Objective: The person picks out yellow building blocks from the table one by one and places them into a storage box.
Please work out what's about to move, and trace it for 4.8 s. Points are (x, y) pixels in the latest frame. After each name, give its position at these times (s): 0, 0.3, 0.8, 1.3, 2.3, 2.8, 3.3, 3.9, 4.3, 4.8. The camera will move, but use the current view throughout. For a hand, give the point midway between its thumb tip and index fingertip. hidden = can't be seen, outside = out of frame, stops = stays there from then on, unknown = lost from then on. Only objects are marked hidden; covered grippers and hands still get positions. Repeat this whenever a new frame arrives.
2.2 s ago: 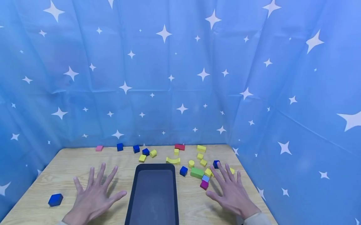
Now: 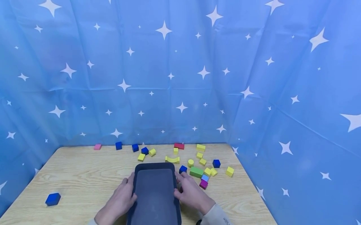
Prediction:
yellow cylinder block: (191, 163) (191, 163) (191, 163) (191, 163) (189, 162) (185, 157) (175, 159) (165, 173) (164, 175) (164, 176)
right hand: (178, 182) (178, 181) (185, 174) (191, 161) (191, 163) (187, 158) (176, 161) (167, 174) (166, 177) (166, 170)

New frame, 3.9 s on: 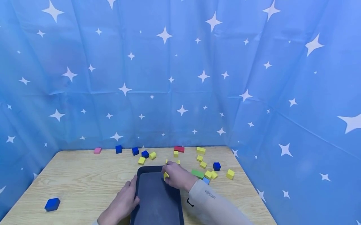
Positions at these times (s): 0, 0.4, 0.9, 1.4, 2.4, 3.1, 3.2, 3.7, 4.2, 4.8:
yellow arch block: (173, 162) (173, 162) (173, 162) (173, 162) (172, 163) (172, 163) (172, 163) (172, 159) (167, 158) (157, 164)
right hand: (168, 177) (167, 180) (167, 173) (175, 160) (178, 162) (180, 164) (180, 164) (179, 160) (175, 159) (165, 165)

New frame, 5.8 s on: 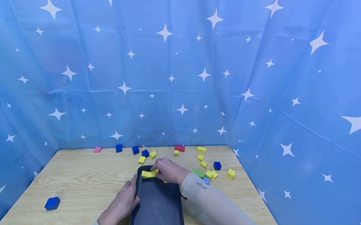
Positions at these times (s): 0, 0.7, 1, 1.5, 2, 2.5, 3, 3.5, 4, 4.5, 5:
right hand: (157, 174) (158, 171) (162, 167) (176, 163) (197, 164) (217, 166) (228, 166) (230, 170) (231, 171) (230, 170) (228, 169)

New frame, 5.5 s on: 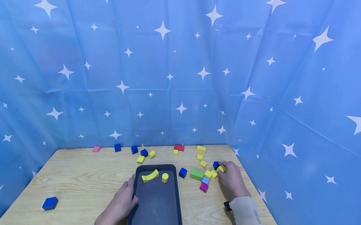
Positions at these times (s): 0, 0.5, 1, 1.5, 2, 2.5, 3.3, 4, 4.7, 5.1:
yellow cube block: (221, 169) (214, 168) (204, 169) (188, 172) (175, 179) (168, 185) (167, 188) stops
right hand: (224, 168) (216, 167) (205, 169) (190, 172) (176, 180) (169, 187) (170, 187) (187, 172) (210, 167) (210, 171)

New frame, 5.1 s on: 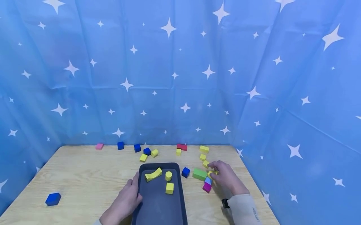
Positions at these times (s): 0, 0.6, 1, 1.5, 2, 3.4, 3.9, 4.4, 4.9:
yellow cube block: (210, 174) (211, 174) (211, 174) (210, 173) (211, 170) (190, 172) (180, 175) (176, 178) (176, 178)
right hand: (213, 172) (212, 174) (212, 174) (212, 174) (212, 170) (192, 172) (181, 174) (177, 177) (178, 179)

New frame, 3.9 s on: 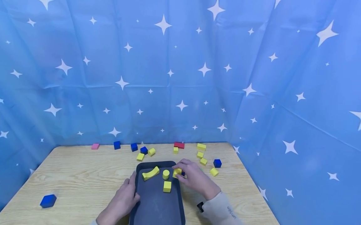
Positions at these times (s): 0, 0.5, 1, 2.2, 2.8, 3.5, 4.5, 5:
yellow cube block: (177, 173) (174, 176) stops
right hand: (178, 173) (175, 176) (175, 177) (188, 171) (206, 167) (217, 170) stops

